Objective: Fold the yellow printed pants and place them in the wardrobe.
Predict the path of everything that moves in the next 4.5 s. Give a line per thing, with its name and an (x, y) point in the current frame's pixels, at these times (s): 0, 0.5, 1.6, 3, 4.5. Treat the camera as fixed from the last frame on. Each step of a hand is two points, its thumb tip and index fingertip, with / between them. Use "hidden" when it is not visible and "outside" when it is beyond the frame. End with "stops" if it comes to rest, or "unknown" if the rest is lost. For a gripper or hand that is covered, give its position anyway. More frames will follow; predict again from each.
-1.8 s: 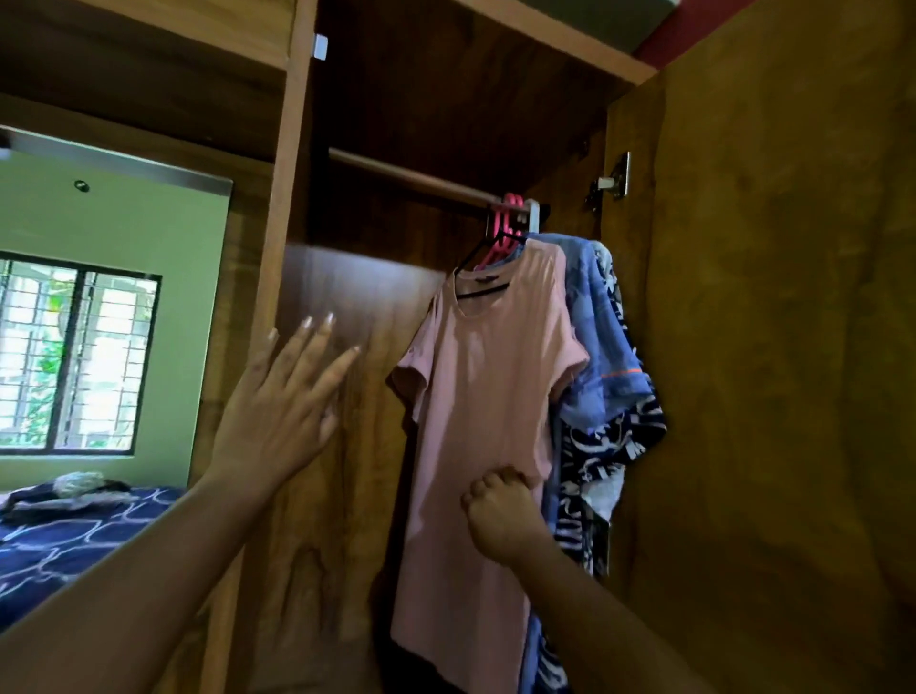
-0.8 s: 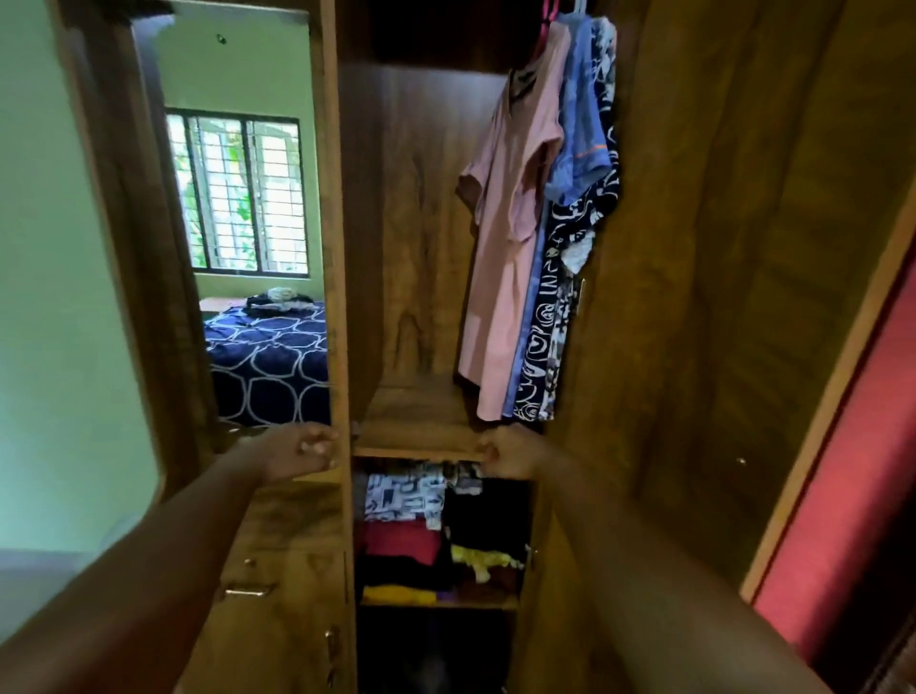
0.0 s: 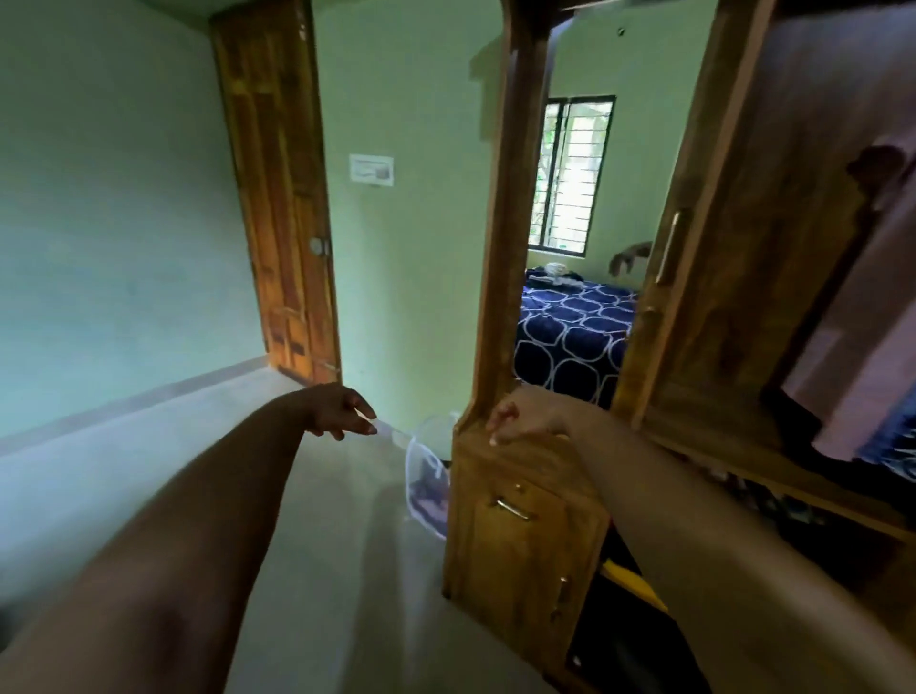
left hand: (376, 429)/(372, 417) (119, 439)/(122, 431) outside outside outside
right hand: (488, 441)/(487, 432) (258, 412)/(260, 405) (80, 342)/(74, 336) outside outside

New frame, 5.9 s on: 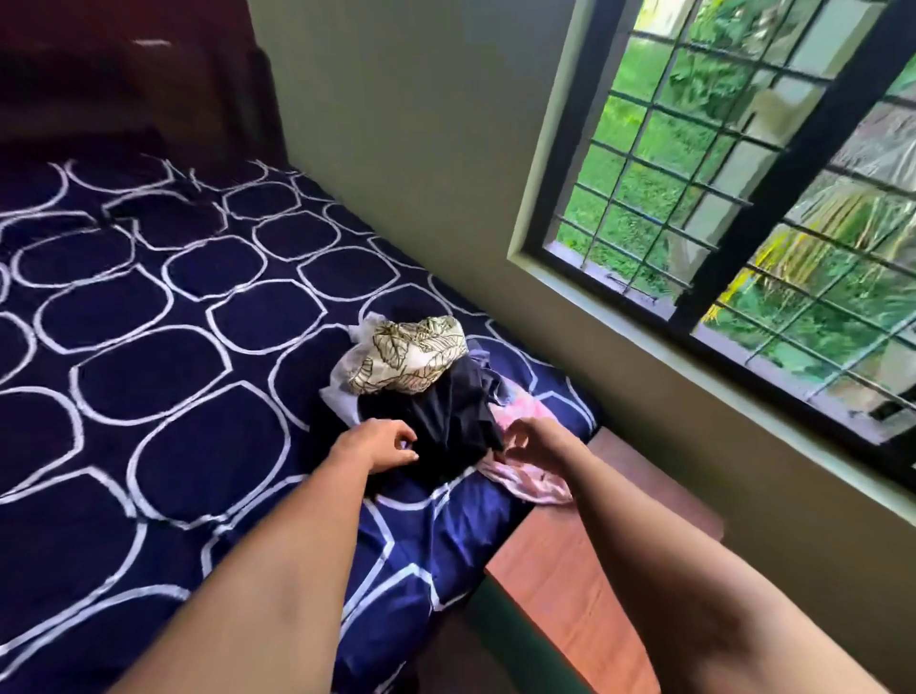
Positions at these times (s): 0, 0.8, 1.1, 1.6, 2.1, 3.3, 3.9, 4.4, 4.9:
yellow leaf-print pants: (409, 353) (409, 353) (412, 350) (410, 351) (414, 338) (462, 485) (324, 584) outside outside
left hand: (415, 450)/(413, 433) (383, 375)/(380, 365) (384, 387)/(382, 368) (391, 375)/(387, 371) (407, 273)/(393, 298) (501, 390)/(451, 391) (204, 470)/(192, 480) outside unknown
right hand: (504, 448)/(509, 442) (452, 352)/(449, 352) (428, 361)/(424, 353) (426, 351)/(424, 354) (429, 276)/(427, 274) (511, 358)/(499, 346) (394, 636)/(430, 573) outside outside

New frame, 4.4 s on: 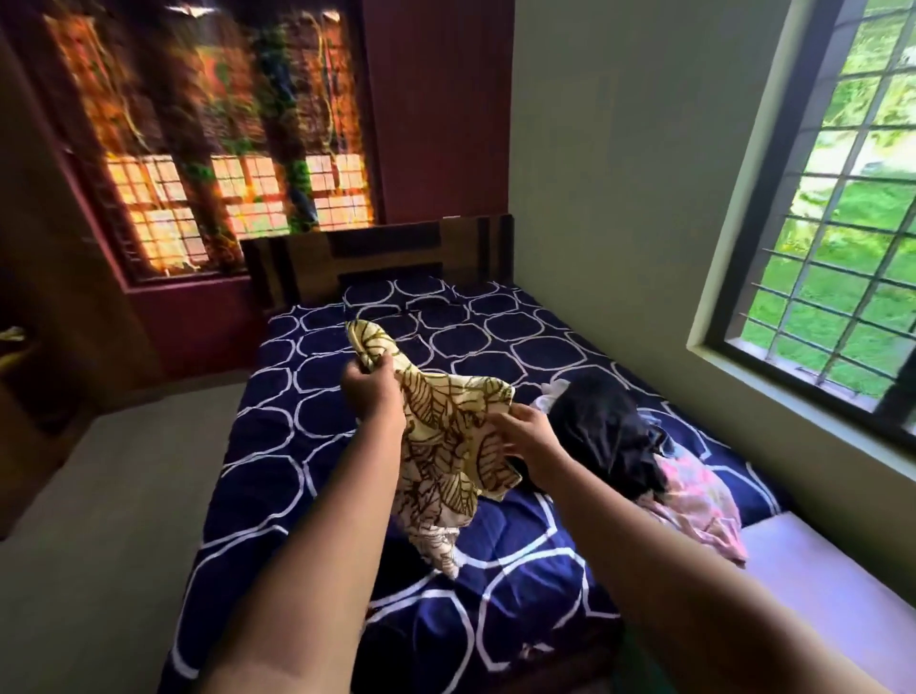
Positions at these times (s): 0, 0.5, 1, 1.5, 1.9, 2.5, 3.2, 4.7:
yellow leaf-print pants: (441, 444) (407, 545) (438, 567) (542, 575) (650, 565) outside outside (685, 672)
left hand: (385, 356)/(372, 361) (400, 428)/(399, 413) (447, 413)/(457, 419) (554, 324)/(561, 334) (600, 340)/(594, 354) (714, 451)/(712, 381) outside (632, 373)/(639, 384)
right hand: (485, 417)/(481, 420) (444, 395)/(442, 401) (516, 403)/(498, 420) (580, 599)/(606, 582) (900, 514)/outside outside outside (894, 530)/(857, 520)

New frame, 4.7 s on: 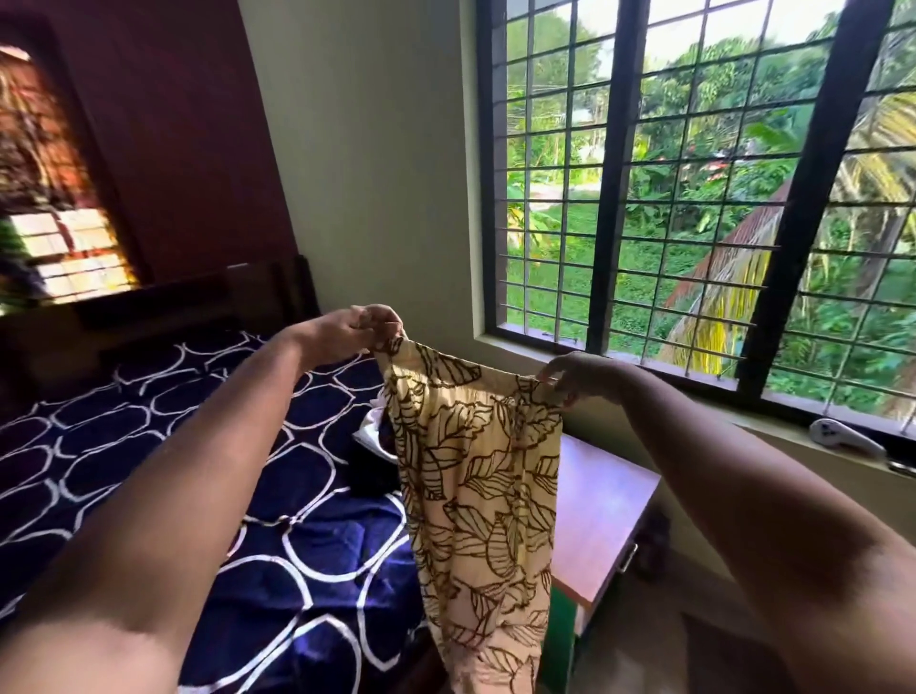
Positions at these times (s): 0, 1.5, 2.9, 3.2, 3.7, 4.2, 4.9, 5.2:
yellow leaf-print pants: (478, 515) (463, 491) (495, 520) (490, 515) (470, 494) (436, 513) (473, 581) (472, 568)
left hand: (395, 335)/(400, 339) (349, 334)/(340, 311) (385, 376)/(396, 370) (362, 377)/(364, 373) (352, 357)/(333, 359) (339, 369)/(329, 354) (442, 403)/(445, 415) (450, 422)/(447, 408)
right hand: (557, 387)/(540, 389) (552, 341)/(544, 317) (554, 360)/(564, 368) (557, 348)/(560, 353) (553, 352)/(536, 343) (533, 350)/(540, 344) (434, 432)/(429, 422) (464, 437)/(456, 418)

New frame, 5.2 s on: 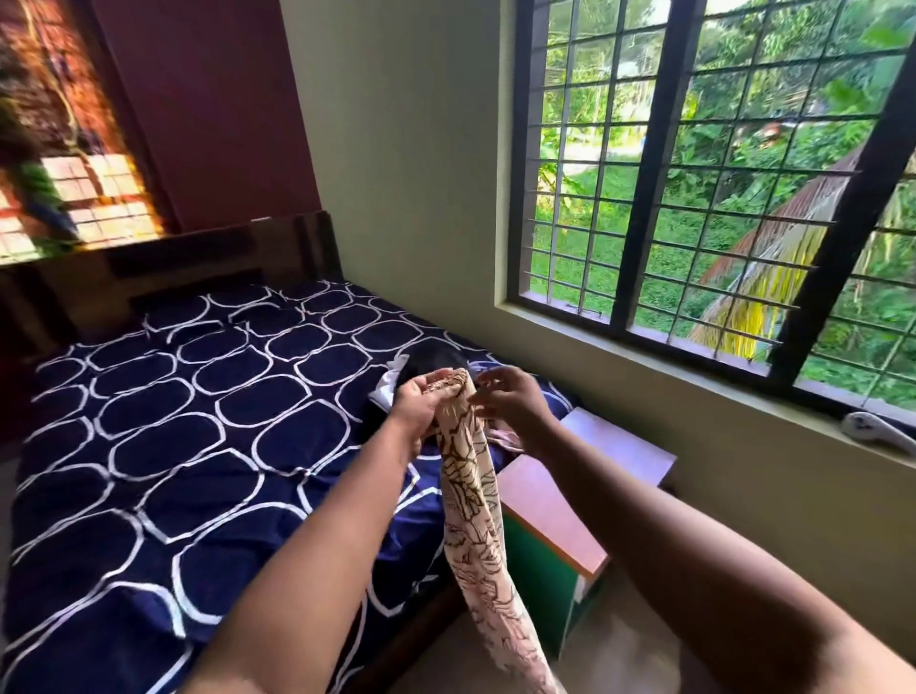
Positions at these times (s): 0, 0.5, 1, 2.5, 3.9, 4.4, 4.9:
yellow leaf-print pants: (477, 537) (433, 541) (409, 550) (451, 549) (295, 440) (300, 449) (315, 489)
left hand: (464, 391)/(461, 376) (399, 413)/(395, 386) (343, 421)/(324, 405) (378, 480)/(379, 467) (231, 355)/(229, 348) (248, 383)/(247, 377) (305, 479)/(283, 453)
right hand: (477, 407)/(470, 387) (455, 425)/(463, 419) (409, 417)/(406, 395) (457, 441)/(439, 435) (288, 338)/(284, 335) (286, 375)/(280, 369) (314, 474)/(316, 452)

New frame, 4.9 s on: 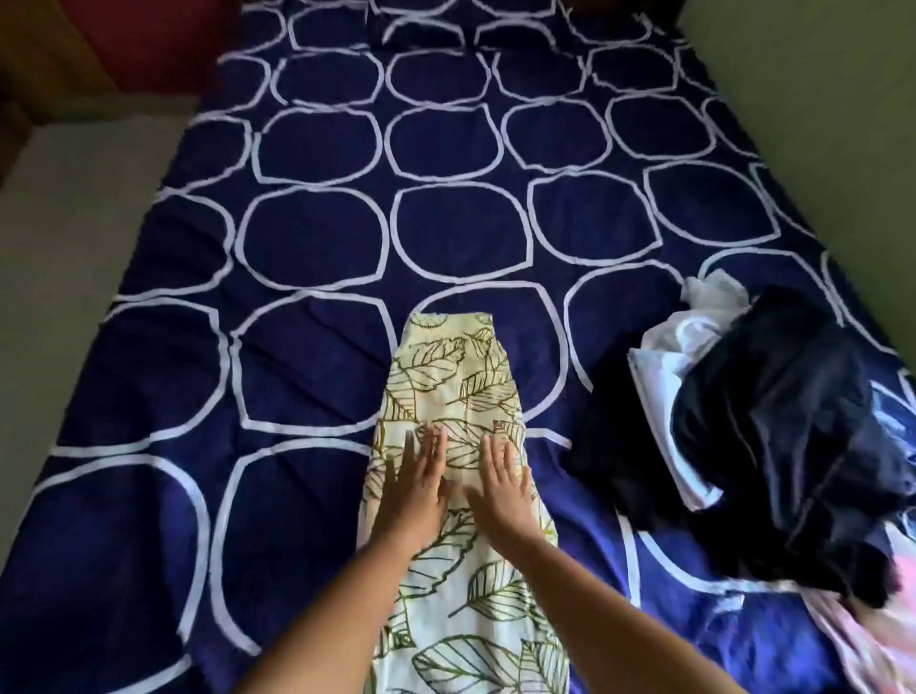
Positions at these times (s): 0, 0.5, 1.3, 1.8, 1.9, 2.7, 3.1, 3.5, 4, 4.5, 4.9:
yellow leaf-print pants: (458, 522) (458, 522) (455, 532) (457, 543) (456, 532) (452, 578) (458, 638) outside outside outside outside
left hand: (450, 481)/(437, 427) (436, 577)/(428, 519) (367, 666)/(343, 636) (363, 659)/(361, 667) (383, 686)/(369, 686) outside outside outside outside outside outside
right hand: (468, 486)/(491, 436) (521, 561)/(546, 517) (551, 647)/(573, 627) (545, 677)/(549, 672) outside/(544, 683) outside outside outside outside outside outside

